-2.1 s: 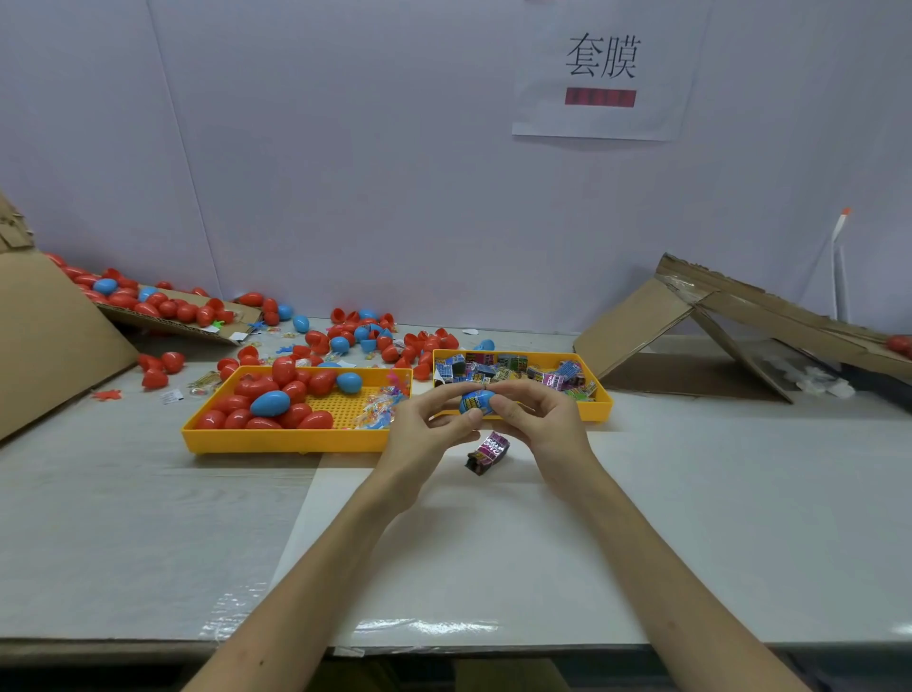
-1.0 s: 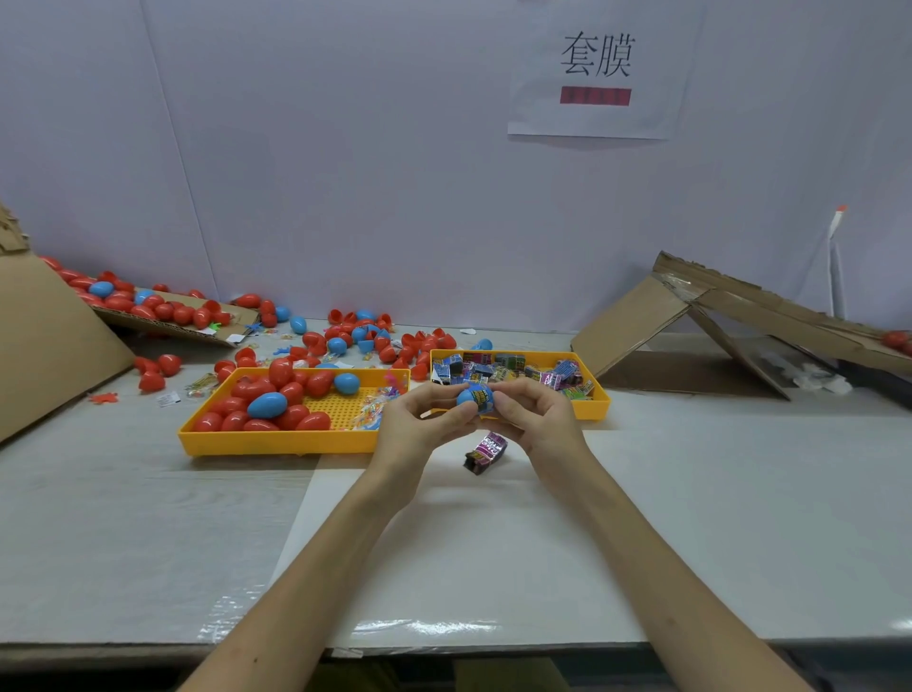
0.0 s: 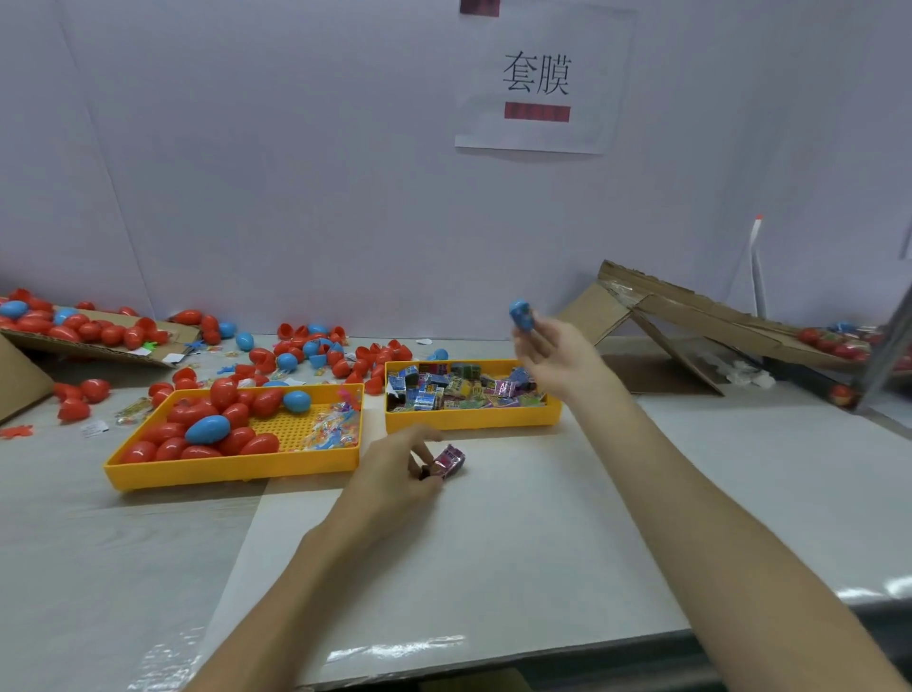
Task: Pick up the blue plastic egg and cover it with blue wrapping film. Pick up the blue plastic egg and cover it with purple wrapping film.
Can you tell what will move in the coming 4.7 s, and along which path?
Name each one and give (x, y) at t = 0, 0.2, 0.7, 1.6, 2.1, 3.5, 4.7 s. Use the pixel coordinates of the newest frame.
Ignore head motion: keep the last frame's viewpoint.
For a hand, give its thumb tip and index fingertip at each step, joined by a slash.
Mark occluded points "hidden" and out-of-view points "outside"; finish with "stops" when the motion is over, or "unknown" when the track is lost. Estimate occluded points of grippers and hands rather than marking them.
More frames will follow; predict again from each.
blue plastic egg with blue film: (522, 315) (644, 290) hidden hidden hidden hidden hidden
purple wrapping film: (450, 458) (450, 459) (443, 463) (466, 434) (446, 442) (436, 435) (447, 427)
left hand: (436, 475)/(446, 436) (441, 469)/(439, 430) (440, 466)/(436, 427) (449, 450)/(438, 426) (444, 443)/(448, 442) (425, 428)/(426, 434) (441, 420)/(433, 436)
right hand: (528, 319)/(517, 322) (599, 294)/(590, 298) (438, 446)/(460, 456) (470, 421)/(473, 427) (443, 431)/(449, 428) (442, 431)/(434, 434) (446, 421)/(440, 417)

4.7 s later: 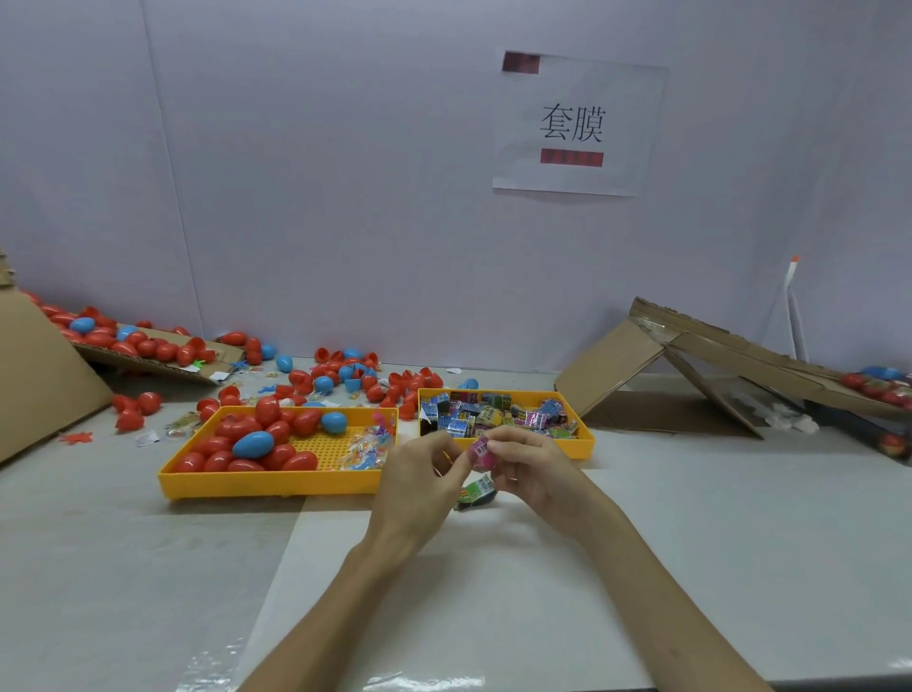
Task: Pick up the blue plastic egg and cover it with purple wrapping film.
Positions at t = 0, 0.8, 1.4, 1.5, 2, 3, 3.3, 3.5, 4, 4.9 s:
blue plastic egg: (333, 422) (335, 420) (435, 410) (438, 414) (454, 429) (458, 444) (456, 444) (456, 448) stops
purple wrapping film: (483, 454) (483, 420) (489, 422) (482, 415) (481, 420) (482, 432) (477, 444) (475, 447) stops
left hand: (476, 447)/(468, 463) (335, 418)/(335, 403) (435, 402)/(443, 391) (438, 410)/(443, 395) (444, 408)/(453, 420) (457, 421)/(464, 426) (458, 423)/(465, 426) (459, 423)/(467, 426) (461, 422)/(464, 432) (459, 422)/(461, 436)
right hand: (482, 448)/(476, 444) (495, 431)/(483, 408) (504, 428)/(487, 416) (503, 431)/(484, 410) (500, 432)/(481, 414) (489, 428)/(491, 411) (483, 435)/(483, 427) (482, 438)/(481, 429) (479, 436)/(478, 433) (475, 443)/(477, 438)

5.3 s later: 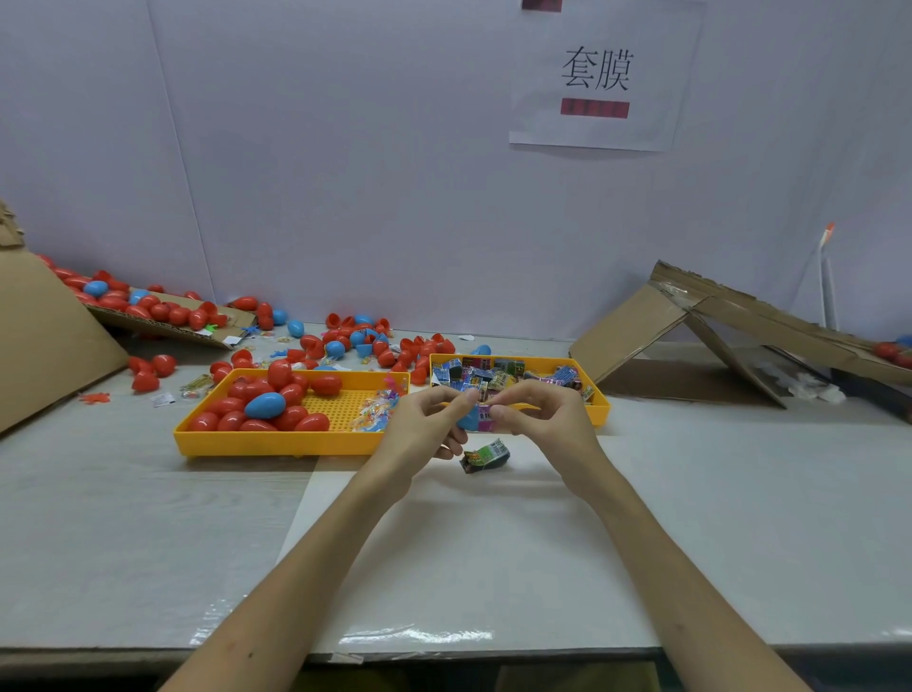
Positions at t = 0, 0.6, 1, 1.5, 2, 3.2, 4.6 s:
blue plastic egg: (467, 417) (467, 419) (472, 422) (469, 409) (465, 395) (474, 390) (478, 387)
purple wrapping film: (484, 417) (484, 419) (486, 419) (478, 399) (471, 381) (472, 374) (476, 371)
left hand: (474, 385)/(475, 401) (473, 386)/(474, 402) (478, 388)/(481, 406) (466, 384)/(474, 397) (457, 377)/(478, 386) (464, 378)/(496, 384) (466, 371)/(509, 375)
right hand: (489, 406)/(490, 404) (490, 407)/(491, 404) (488, 410)/(488, 404) (489, 394)/(509, 372) (463, 417)/(479, 387) (482, 405)/(491, 380) (482, 403)/(494, 374)

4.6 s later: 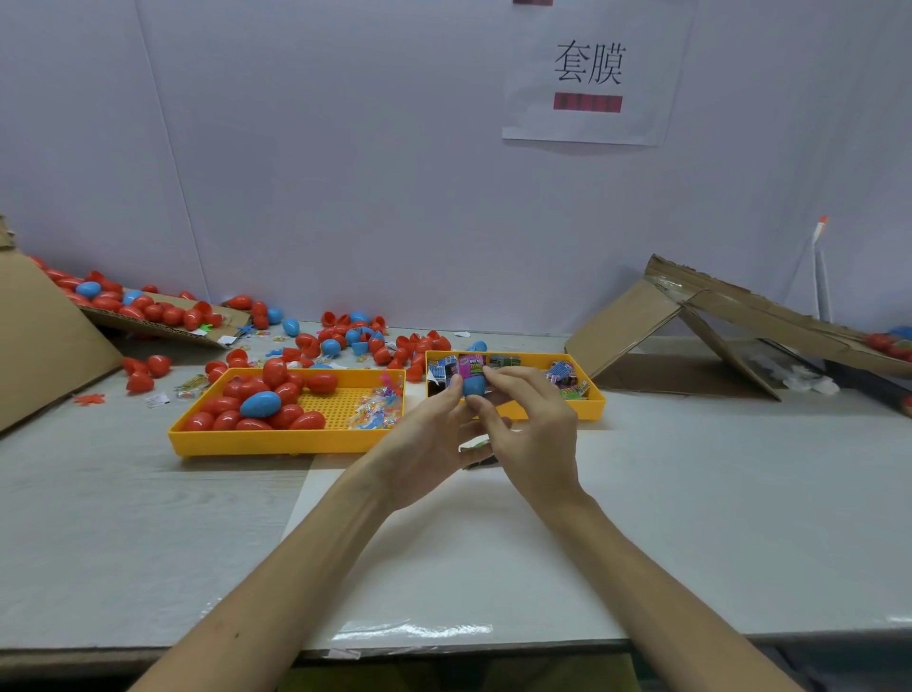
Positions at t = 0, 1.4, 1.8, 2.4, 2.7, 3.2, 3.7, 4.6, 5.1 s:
purple wrapping film: (470, 367) (471, 369) (470, 370) (464, 375) (462, 379) (470, 381) (478, 385) stops
left hand: (461, 367)/(504, 371) (467, 370)/(502, 378) (470, 374)/(497, 382) (460, 373)/(479, 367) (460, 374)/(477, 373) (467, 379)/(478, 373) (490, 400)/(486, 366) (479, 400)/(478, 369) (473, 390)/(474, 376)
right hand: (477, 398)/(489, 370) (478, 396)/(487, 366) (483, 397)/(491, 372) (475, 401)/(484, 373) (473, 396)/(479, 380) (489, 393)/(490, 389) (497, 391)/(501, 396) (494, 384)/(493, 372) (498, 381)/(495, 384)

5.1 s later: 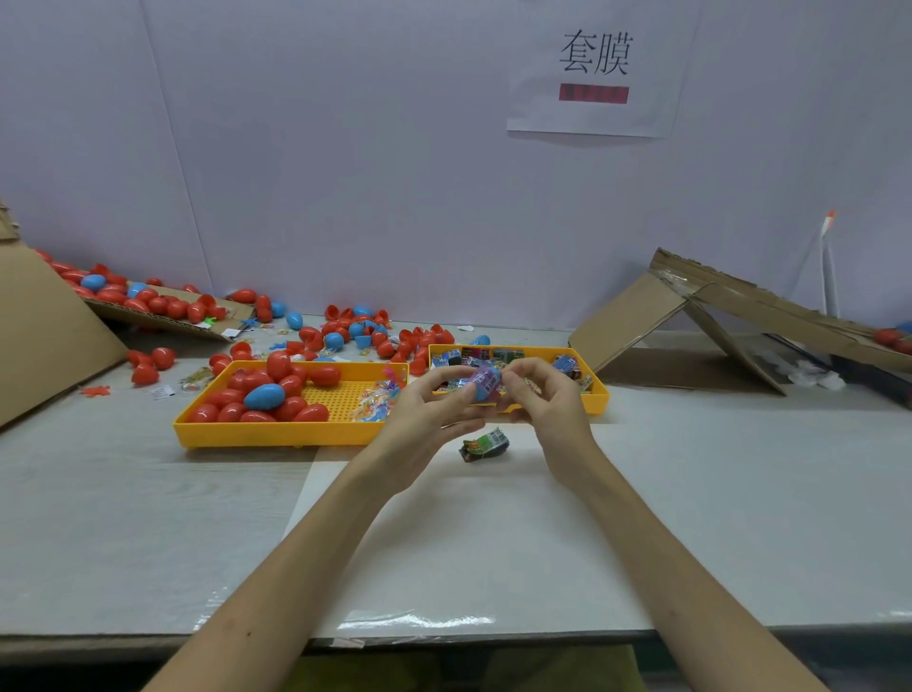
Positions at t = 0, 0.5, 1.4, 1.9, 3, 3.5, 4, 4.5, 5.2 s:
blue plastic egg: (483, 381) (476, 382) (470, 388) (475, 386) (470, 401) (479, 391) (477, 394) (477, 393) (756, 292)
purple wrapping film: (483, 382) (476, 382) (468, 387) (472, 384) (466, 401) (476, 391) (473, 392) (472, 390) (753, 292)
left hand: (477, 383)/(478, 369) (478, 379)/(475, 367) (482, 387)/(474, 377) (463, 378)/(473, 366) (463, 385)/(466, 389) (466, 377)/(467, 378) (461, 388)/(469, 389) (458, 387)/(463, 387) (487, 454)/(486, 419)
right hand: (502, 375)/(499, 377) (484, 389)/(490, 380) (477, 402)/(480, 365) (479, 398)/(483, 366) (469, 410)/(472, 383) (474, 403)/(480, 371) (479, 406)/(476, 374) (476, 402)/(474, 378) (662, 285)/(644, 283)

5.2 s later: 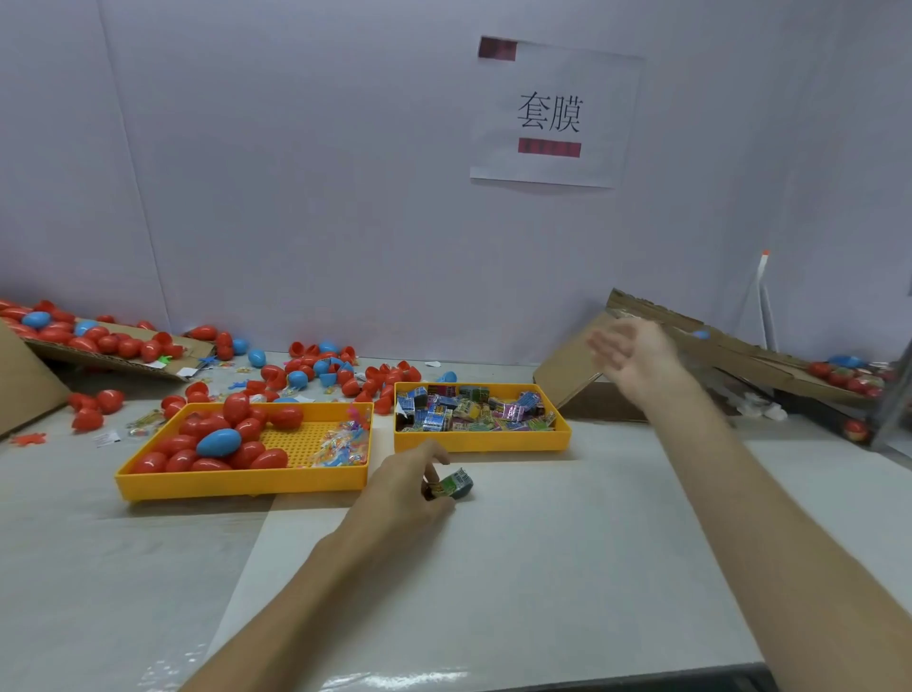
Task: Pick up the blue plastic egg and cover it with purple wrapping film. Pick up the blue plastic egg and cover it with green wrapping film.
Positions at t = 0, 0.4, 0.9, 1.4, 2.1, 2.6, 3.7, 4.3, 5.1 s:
blue plastic egg: (219, 442) (219, 442) (219, 442) (219, 442) (219, 442) (219, 442) (219, 442) (286, 441) (393, 411)
green wrapping film: (456, 484) (450, 484) (452, 484) (455, 468) (447, 453) (452, 448) stops
yellow tray of plastic eggs: (252, 452) (252, 452) (252, 452) (252, 452) (252, 452) (252, 452) (252, 452) (261, 453) (275, 450)
left hand: (452, 497)/(451, 460) (446, 493)/(444, 459) (447, 495)/(446, 462) (449, 448)/(446, 441) (441, 448)/(444, 450) (440, 445)/(439, 451) (422, 402)/(421, 395) (308, 435)/(282, 428) (406, 408)/(403, 394)
right hand: (616, 327)/(600, 324) (447, 463)/(472, 475) (460, 472)/(466, 480) (452, 453)/(461, 454) (448, 454)/(458, 457) (458, 442)/(458, 442) stops

